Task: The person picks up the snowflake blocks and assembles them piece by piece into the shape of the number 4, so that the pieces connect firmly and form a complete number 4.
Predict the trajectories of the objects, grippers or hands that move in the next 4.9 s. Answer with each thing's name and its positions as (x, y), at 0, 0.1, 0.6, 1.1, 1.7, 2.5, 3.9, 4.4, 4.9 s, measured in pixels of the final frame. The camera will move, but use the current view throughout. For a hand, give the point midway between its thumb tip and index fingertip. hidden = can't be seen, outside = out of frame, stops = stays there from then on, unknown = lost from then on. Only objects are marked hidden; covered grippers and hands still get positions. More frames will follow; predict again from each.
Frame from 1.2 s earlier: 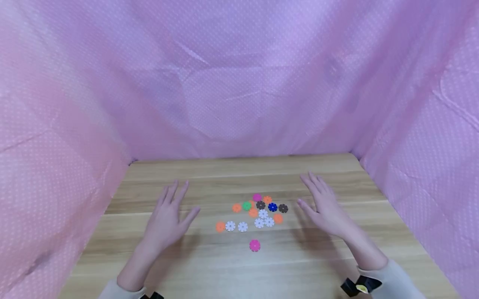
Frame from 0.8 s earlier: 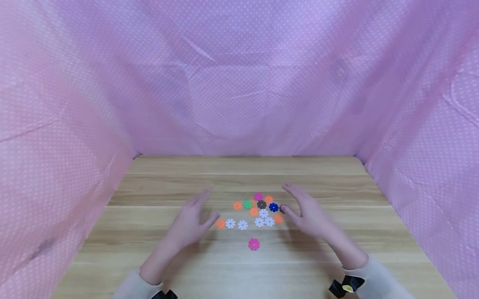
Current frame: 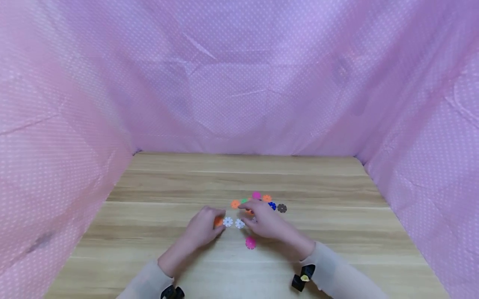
orange snowflake block: (219, 222) (219, 221) (218, 222) (221, 218) (226, 200) (232, 198) (235, 198) (236, 197) (237, 193)
white snowflake block: (228, 222) (228, 222) (227, 223) (233, 218) (245, 200) (244, 197) (243, 197) (244, 196) (245, 192)
left hand: (222, 223) (222, 223) (219, 226) (220, 222) (227, 204) (231, 201) (234, 201) (236, 200) (238, 196)
right hand: (237, 215) (234, 217) (224, 227) (230, 221) (243, 201) (242, 195) (242, 197) (243, 196) (243, 192)

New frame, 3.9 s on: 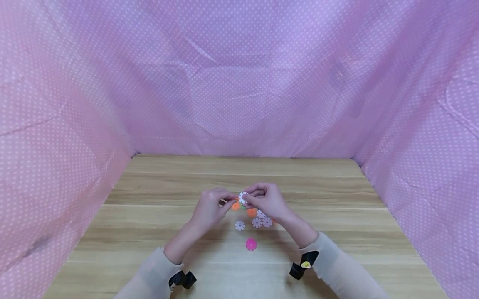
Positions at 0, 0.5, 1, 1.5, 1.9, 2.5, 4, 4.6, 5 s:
orange snowflake block: (236, 199) (237, 198) (238, 194) (237, 194) (233, 190) stops
white snowflake block: (243, 198) (244, 197) (245, 193) (245, 193) (241, 189) stops
white snowflake block: (239, 225) (239, 225) (239, 225) (239, 225) (239, 225) (239, 225) (239, 228) (243, 226) (250, 212)
left hand: (235, 202) (237, 201) (238, 197) (237, 197) (231, 195) stops
right hand: (242, 198) (243, 197) (244, 193) (244, 191) (249, 191) (243, 205) (232, 229) (236, 230) (243, 214)

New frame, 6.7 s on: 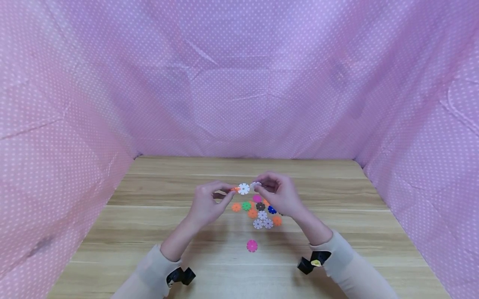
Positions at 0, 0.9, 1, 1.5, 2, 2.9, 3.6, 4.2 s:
brown snowflake block: (283, 213) (283, 213) (283, 213) (283, 213) (283, 213) (282, 210) (285, 200) (271, 176)
right hand: (252, 188) (250, 190) (250, 189) (250, 188) (266, 195) (281, 210) (281, 204) (272, 174)

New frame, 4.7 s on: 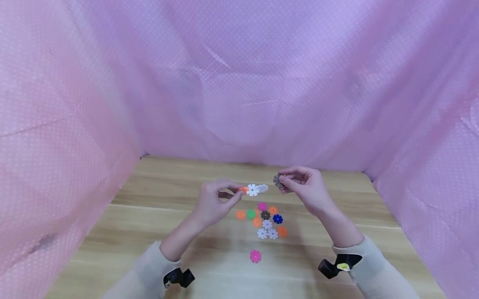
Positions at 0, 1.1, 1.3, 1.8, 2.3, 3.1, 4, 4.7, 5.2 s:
brown snowflake block: (278, 180) (273, 192) (271, 192) (271, 193) (273, 193) (274, 193) (271, 192) (275, 189) (268, 183)
right hand: (279, 178) (273, 191) (272, 191) (271, 193) (272, 193) (273, 192) (270, 191) (274, 184) (276, 222)

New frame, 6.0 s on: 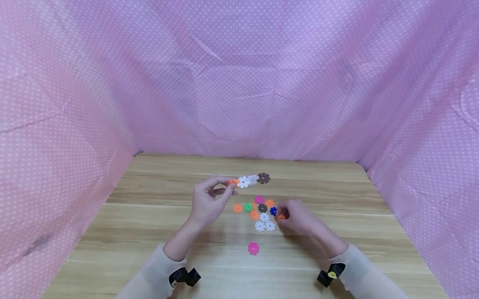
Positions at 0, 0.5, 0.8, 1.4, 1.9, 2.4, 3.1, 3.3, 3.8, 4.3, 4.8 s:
orange snowflake block: (281, 218) (279, 187) (277, 178) (278, 176) (277, 177) (276, 178) (274, 178) (275, 181) (276, 180) (275, 178) (271, 175)
right hand: (278, 222) (275, 189) (273, 178) (275, 176) (273, 177) (271, 179) (270, 182) (271, 183) (272, 183) (274, 183) (276, 199)

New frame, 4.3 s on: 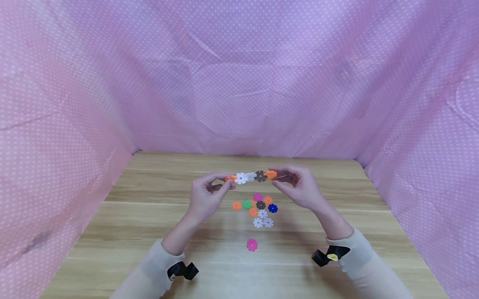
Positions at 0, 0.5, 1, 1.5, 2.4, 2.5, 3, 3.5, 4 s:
blue snowflake block: (272, 208) (272, 208) (272, 208) (273, 206) (280, 186) (280, 180) (282, 173) (280, 177) (279, 178)
right hand: (271, 179) (273, 196) (272, 206) (272, 208) (275, 186) (277, 179) (281, 171) (280, 174) (277, 175)

